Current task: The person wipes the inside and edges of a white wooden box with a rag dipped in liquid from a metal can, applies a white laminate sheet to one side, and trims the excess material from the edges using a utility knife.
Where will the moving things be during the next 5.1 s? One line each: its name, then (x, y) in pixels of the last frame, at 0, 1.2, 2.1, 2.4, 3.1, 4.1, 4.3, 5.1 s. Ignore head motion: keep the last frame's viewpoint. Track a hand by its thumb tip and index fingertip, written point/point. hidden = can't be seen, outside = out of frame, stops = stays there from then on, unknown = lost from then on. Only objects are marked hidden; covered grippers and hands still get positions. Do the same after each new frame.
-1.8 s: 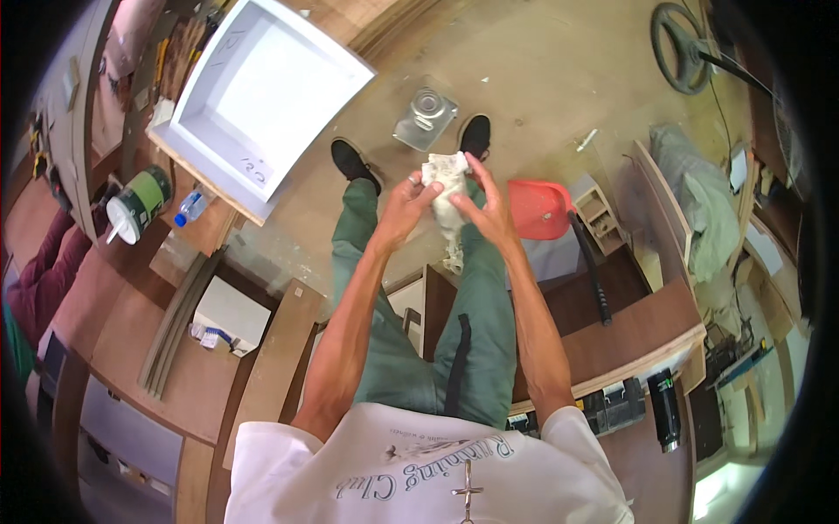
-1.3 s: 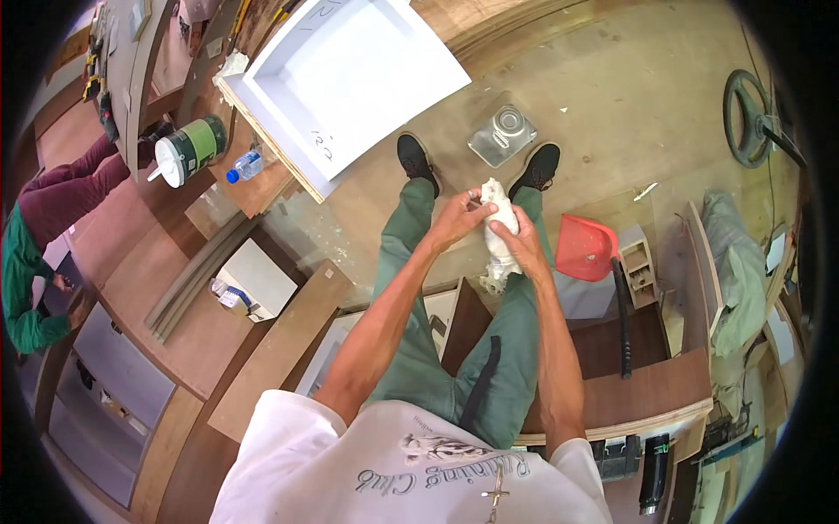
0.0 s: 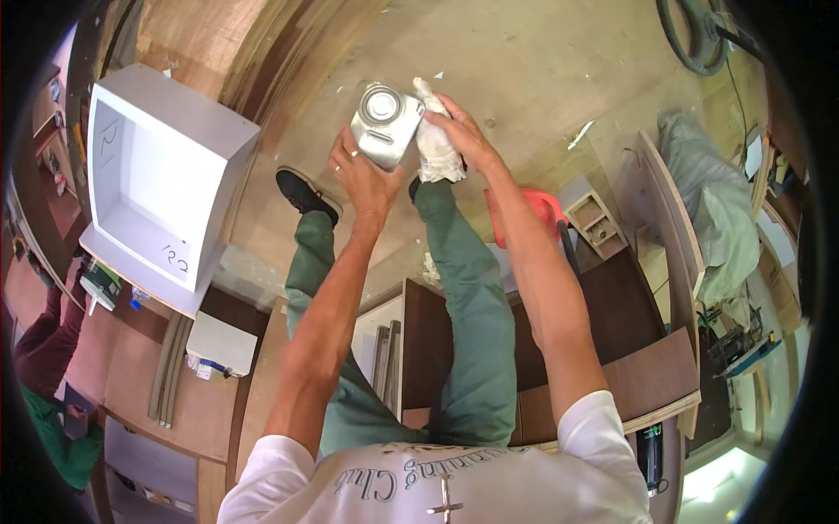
white rag: (437, 140) (484, 127) (466, 140) (421, 160) (280, 252) (225, 274) (218, 271) (235, 270)
metal can: (385, 124) (434, 96) (421, 120) (360, 143) (327, 181) stops
white wooden box: (164, 183) (164, 183) (164, 183) (164, 183) (164, 183) (163, 190) (158, 187) (148, 192)
left hand: (396, 166)/(346, 126) (453, 150)/(445, 102) (419, 165)/(394, 120) (380, 184)/(337, 149) (266, 271)/(259, 258) (100, 227)/(99, 229) stops
right hand: (425, 112)/(422, 99) (486, 87)/(469, 87) (462, 99)/(447, 98) (411, 122)/(405, 118) (258, 224)/(265, 188) (195, 252)/(207, 248) (189, 241)/(198, 239) (208, 257)/(227, 254)

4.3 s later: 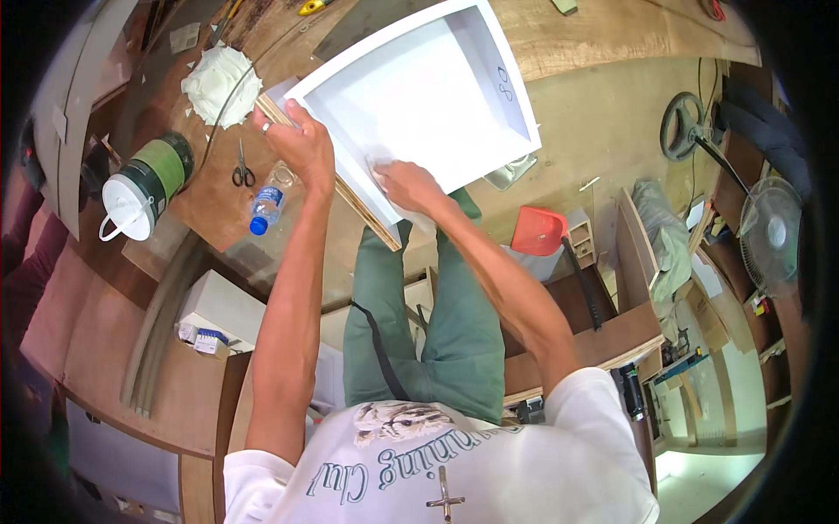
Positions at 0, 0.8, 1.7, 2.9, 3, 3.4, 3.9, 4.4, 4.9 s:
white rag: (412, 212) (422, 216) (444, 214) (396, 220) (395, 220) (402, 218) (511, 163) (506, 14) (523, 6)
white wooden box: (406, 111) (404, 109) (407, 106) (404, 107) (401, 107) (409, 107) (424, 112) (443, 98) (447, 86)
left hand: (289, 99)/(255, 101) (291, 102)/(257, 106) (297, 99)/(261, 106) (297, 101)/(262, 107) (294, 104)/(259, 109) (303, 97)/(269, 104) (297, 96)/(267, 98) (296, 87)/(260, 93) (292, 79)/(257, 86)
right hand: (383, 175)/(378, 177) (389, 197)/(398, 201) (415, 195)/(401, 190) (377, 177)/(386, 185) (371, 186)/(390, 198) (379, 188)/(394, 189) (494, 147)/(488, 120) (495, 57)/(487, 57) (511, 50)/(513, 51)

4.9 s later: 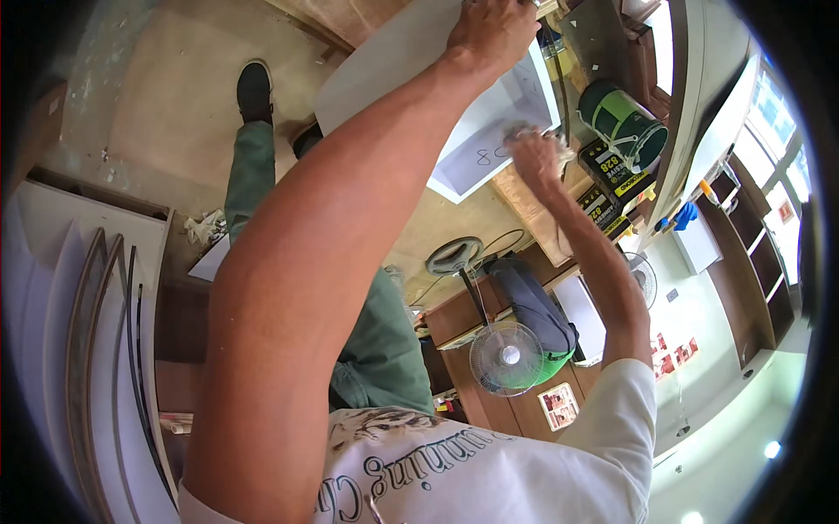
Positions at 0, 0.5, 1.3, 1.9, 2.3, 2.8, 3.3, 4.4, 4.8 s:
white rag: (556, 152) (529, 161) (556, 147) (529, 157) (513, 166) (528, 157) (515, 165) (527, 177) (544, 154)
right hand: (516, 151)/(508, 149) (487, 162)/(486, 155) (515, 134)/(505, 118) (491, 155)/(487, 147) (477, 168)/(468, 165) (487, 155)/(481, 151) (473, 160)/(471, 159) (489, 168)/(479, 165) (506, 147)/(501, 142)

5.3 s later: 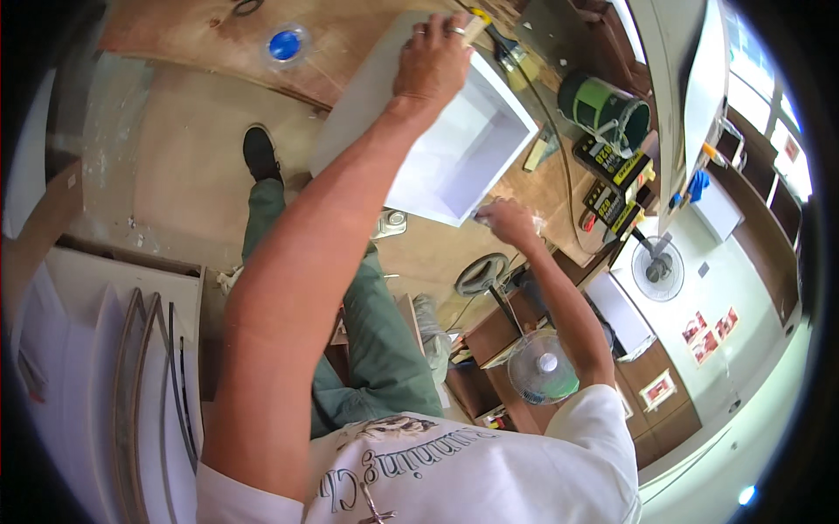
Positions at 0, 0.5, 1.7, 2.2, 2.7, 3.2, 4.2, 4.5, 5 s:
white rag: (530, 220) (474, 235) (405, 289) (397, 293) (349, 277) (364, 257) (395, 248) stops
metal can: (389, 224) (389, 224) (389, 224) (389, 224) (389, 224) (389, 224) (411, 240) (420, 242) (418, 241)
left hand: (474, 52)/(460, 17) (461, 38)/(454, 6) (425, 284)/(414, 272) (403, 299)/(392, 293) (377, 238)/(371, 216) (364, 235)/(378, 197) (385, 248)/(411, 229) (393, 253)/(420, 240) (391, 255)/(418, 246)
right hand: (489, 220)/(484, 213) (497, 238)/(500, 220) (402, 293)/(419, 274) (388, 317)/(422, 300) (367, 272)/(365, 261) (380, 255)/(381, 247) (412, 241)/(410, 229) stops

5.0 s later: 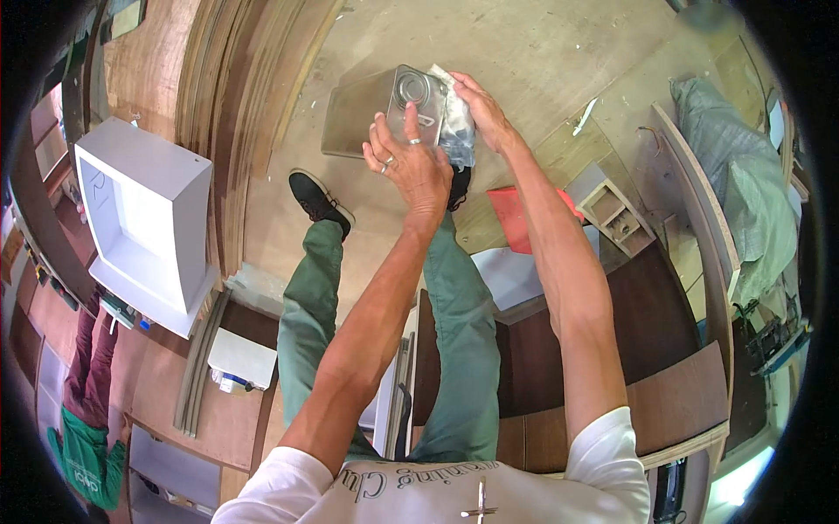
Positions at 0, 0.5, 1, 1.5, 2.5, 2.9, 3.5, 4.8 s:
white rag: (455, 121) (460, 120) (463, 121) (395, 148) (295, 229) (64, 215) (93, 104) (99, 123)
metal can: (384, 113) (386, 110) (380, 113) (334, 133) (331, 171) stops
left hand: (438, 149)/(410, 105) (441, 149)/(424, 108) (446, 148)/(417, 109) (352, 158)/(304, 146) (266, 262)/(268, 253) (144, 293)/(149, 277) (127, 278)/(126, 278) (129, 276)/(128, 278)
right hand: (454, 83)/(440, 75) (460, 81)/(445, 74) (461, 81)/(448, 75) (384, 100)/(381, 91) (255, 181)/(272, 156) (58, 214)/(59, 196) (135, 126)/(144, 117) (132, 144)/(147, 142)

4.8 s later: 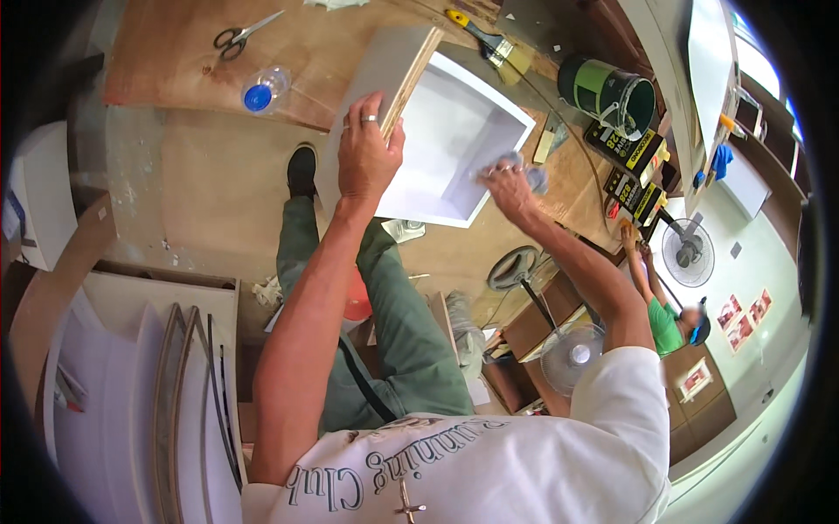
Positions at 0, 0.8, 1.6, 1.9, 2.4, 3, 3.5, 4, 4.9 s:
white rag: (524, 174) (437, 135) (435, 86) (446, 89) (452, 85) (422, 71) (439, 93) (440, 84) (412, 97)
white wooden box: (433, 138) (422, 136) (416, 143) (419, 139) (418, 133) (418, 135) stops
left hand: (400, 122)/(378, 93) (407, 58)/(379, 41) (403, 55)/(373, 44) (401, 51)/(373, 40) (397, 49)/(367, 34) (399, 52)/(368, 42) (399, 54)/(366, 43) (391, 50)/(358, 38) (402, 59)/(373, 45)
right hand: (495, 181)/(483, 173) (465, 136)/(464, 126) (463, 94)/(470, 95) (477, 101)/(482, 99) (474, 95)/(476, 95) (458, 83)/(456, 82) (471, 97)/(469, 95) (466, 89)/(462, 90) (445, 101)/(451, 88)

